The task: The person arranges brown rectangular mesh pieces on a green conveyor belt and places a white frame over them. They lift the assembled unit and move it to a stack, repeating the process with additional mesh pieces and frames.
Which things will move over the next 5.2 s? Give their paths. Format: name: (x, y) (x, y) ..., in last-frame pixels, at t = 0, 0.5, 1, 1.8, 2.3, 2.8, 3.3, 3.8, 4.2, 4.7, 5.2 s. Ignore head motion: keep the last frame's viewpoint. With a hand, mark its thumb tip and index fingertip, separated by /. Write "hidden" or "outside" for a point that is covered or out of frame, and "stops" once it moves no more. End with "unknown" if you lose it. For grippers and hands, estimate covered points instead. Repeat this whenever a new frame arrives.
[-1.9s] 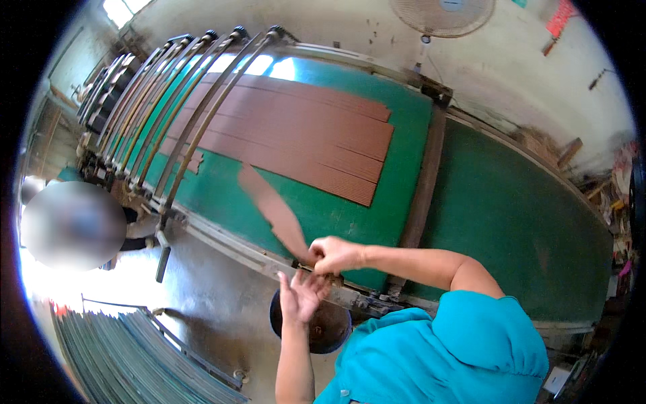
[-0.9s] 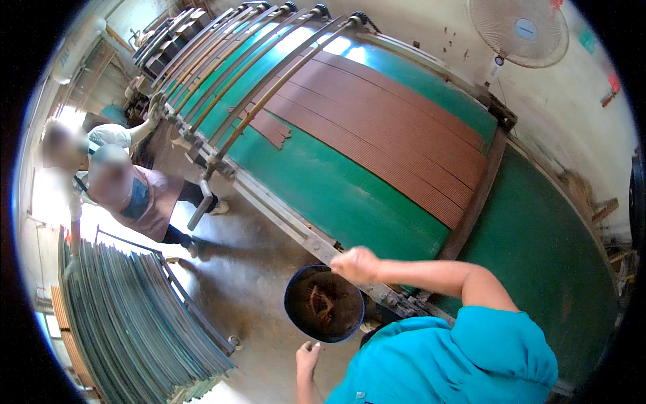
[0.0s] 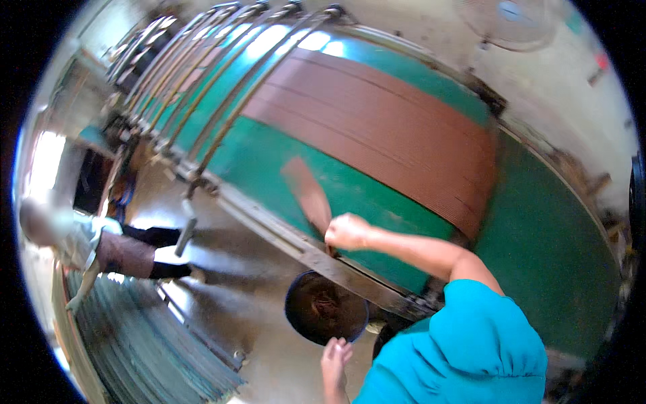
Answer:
brown ribbed strip with ragged end: (313, 200) (347, 388) (327, 348) hidden hidden hidden hidden hidden hidden hidden hidden
brown ribbed sheet of strips: (389, 126) (389, 126) (389, 126) (389, 126) (389, 126) (389, 126) (389, 126) (389, 126) (441, 255) (345, 174) (259, 310)
left hand: (337, 344)/(335, 339) (330, 386)/(324, 366) (324, 386)/(311, 379) (321, 347)/(315, 338) (319, 341)/(316, 331) (353, 344)/(350, 333) (452, 310)/(442, 299) (461, 240)/(449, 251) (468, 245)/(481, 248) unknown
right hand: (330, 237)/(336, 238) outside/(355, 395) (382, 359)/(373, 356) (407, 318)/(401, 312) (411, 324)/(406, 315) (447, 333)/(445, 324) (497, 258)/(499, 250) (493, 143)/(500, 143) (480, 249)/(480, 259) unknown

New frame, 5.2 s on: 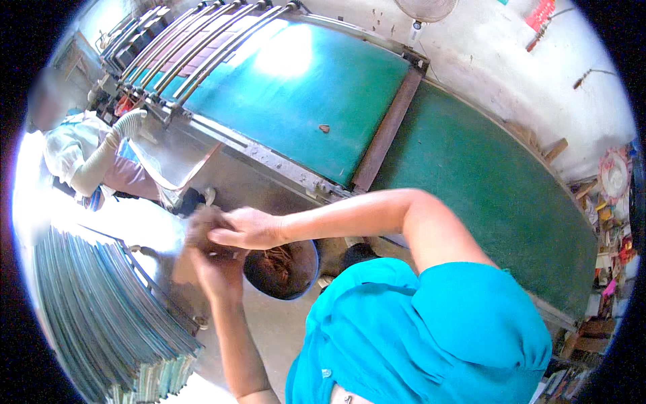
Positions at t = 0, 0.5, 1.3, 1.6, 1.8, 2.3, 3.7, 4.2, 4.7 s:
brown ribbed sheet of strips: (207, 234) (272, 262) (272, 262) (272, 262) (272, 262) (272, 262) (272, 262) hidden hidden
tiny brown scrap: (324, 128) (334, 143) (309, 162) (265, 208) (245, 236) (323, 173) hidden hidden hidden
bunch of short brown offcuts: hidden hidden (225, 55) (225, 55) (225, 55) (225, 55) (225, 55) (225, 55) (303, 74)
left hand: (199, 240)/(212, 222) (263, 321)/(269, 319) (292, 317)/(295, 318) (308, 322)/(311, 322) (310, 316)/(312, 316) (312, 312)/(316, 312) (269, 269)/(271, 267) (260, 151)/(251, 154) (262, 123)/(255, 131)
right hand: (216, 238)/(216, 228) (331, 145)/(332, 139) (307, 162)/(306, 161) (260, 217)/(261, 211) (250, 234)/(245, 231) (320, 165)/(316, 166) (434, 220)/(437, 224) (341, 99)/(348, 87) (304, 50)/(316, 44)

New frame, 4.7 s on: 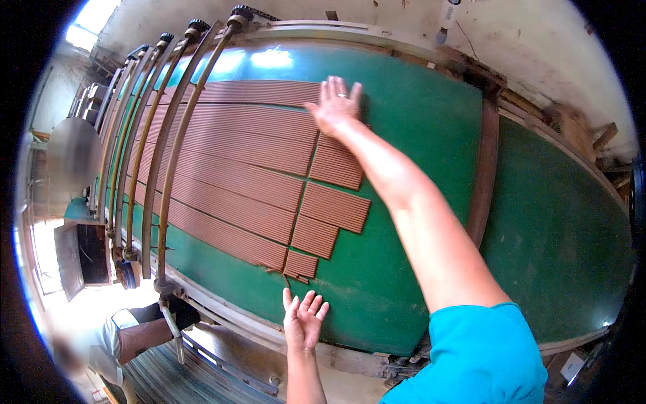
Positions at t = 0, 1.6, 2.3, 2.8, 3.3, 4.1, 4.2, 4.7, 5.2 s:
pink-edged mesh tray: (198, 357) (198, 357) (198, 357) (198, 357) (198, 357) (516, 308) (518, 308) (526, 298) (537, 311)
left hand: (295, 299)/(286, 288) outside outside outside outside outside outside outside/(344, 403) outside/(344, 397)
right hand: (310, 103)/(327, 81) (353, 292)/(350, 289) (351, 352)/(350, 327) (426, 313)/(435, 287) (438, 288)/(443, 291) (469, 319)/(466, 324) (471, 315)/(469, 319) (470, 306)/(469, 309) (482, 315)/(482, 316)

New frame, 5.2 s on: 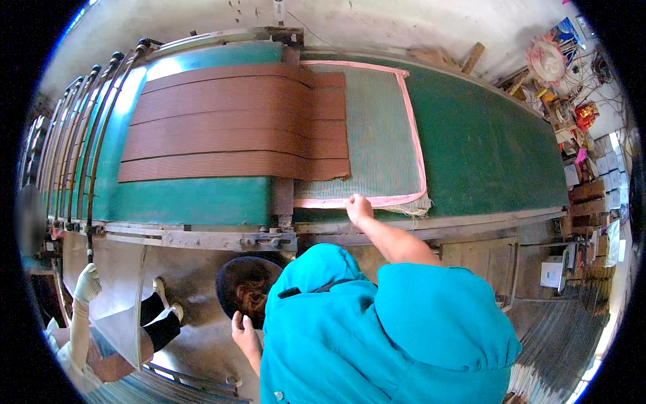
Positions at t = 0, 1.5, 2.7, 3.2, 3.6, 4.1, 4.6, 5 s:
pink-edged mesh tray: (353, 134) (374, 133) stops
left hand: (245, 317)/(237, 311) (241, 307)/(236, 302) (260, 323)/(252, 319) (301, 351)/(297, 350) (304, 344)/(302, 344) (285, 345)/(281, 344) (310, 348)/(307, 347) (302, 342)/(299, 341)
right hand: (347, 200)/(351, 203) (390, 187)/(394, 185) (222, 288)/(217, 285) (236, 298)/(235, 294) (282, 223)/(295, 225) (342, 205)/(339, 205) (326, 214)/(322, 215) (332, 204)/(327, 204)

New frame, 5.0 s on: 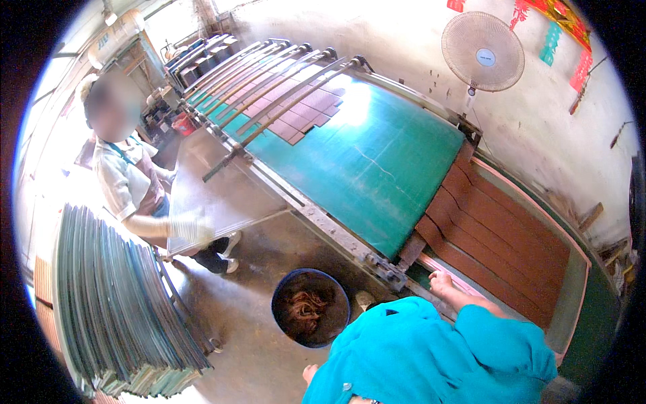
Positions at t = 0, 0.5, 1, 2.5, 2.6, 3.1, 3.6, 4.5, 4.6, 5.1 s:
pink-edged mesh tray: (502, 252) (502, 252) (502, 252) (502, 252) (502, 252) (502, 252) (502, 252) (560, 313) (565, 323) (533, 368)
brown ribbed sheet of strips: (495, 245) (495, 245) (495, 245) (495, 245) (495, 245) (495, 245) (495, 245) (559, 311) (566, 321) (536, 370)
bunch of short brown offcuts: (318, 119) (318, 119) (318, 119) (326, 223) (309, 251) (354, 316) hidden hidden hidden hidden
left hand: (316, 367)/(313, 365) (307, 317)/(303, 316) (324, 236)/(320, 236) (316, 226)/(316, 225) (307, 258)/(296, 251) (340, 292)/(333, 280) (512, 230)/(516, 216) (538, 220)/(530, 226) (550, 227)/(541, 232) (519, 264)/(509, 269)
right hand: (434, 280)/(430, 278) (432, 221)/(432, 219) (319, 150)/(327, 135) (325, 237)/(328, 226) (314, 262)/(311, 248) (409, 316)/(410, 316) (497, 333)/(486, 333) (516, 385)/(511, 380) (526, 393)/(519, 389) outside

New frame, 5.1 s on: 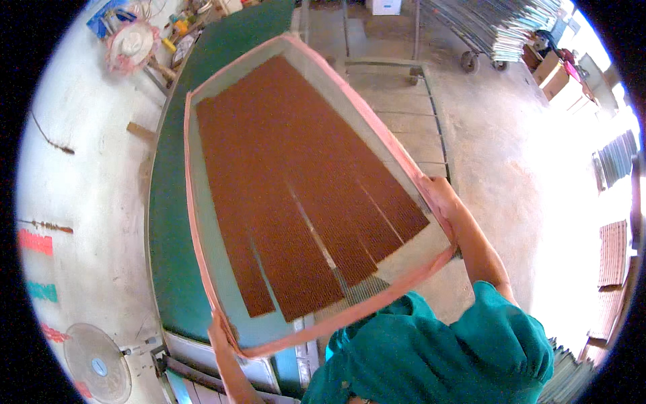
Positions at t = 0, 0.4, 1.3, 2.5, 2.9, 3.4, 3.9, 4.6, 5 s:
pink-edged mesh tray: (298, 192) (357, 163) (416, 116) (396, 112) (396, 112) (396, 112) hidden hidden hidden
brown ribbed sheet of strips: (298, 192) (357, 164) (415, 118) (400, 106) (400, 106) (400, 106) hidden hidden hidden
left hand: (212, 311)/(225, 315) (252, 304)/(264, 306) (313, 160)/(312, 170) (348, 203)/(345, 215) (365, 293)/(366, 296) (469, 317)/(471, 307) (462, 331)/(465, 331) (428, 366)/(438, 365) (406, 384)/(415, 384)
right hand: (418, 175)/(418, 187) (481, 169)/(478, 185) (499, 142)/(497, 154) (470, 209)/(471, 209) (458, 187)/(457, 189) (392, 173)/(397, 174) (364, 250)/(368, 246) (270, 314)/(275, 307) (249, 338)/(253, 328)

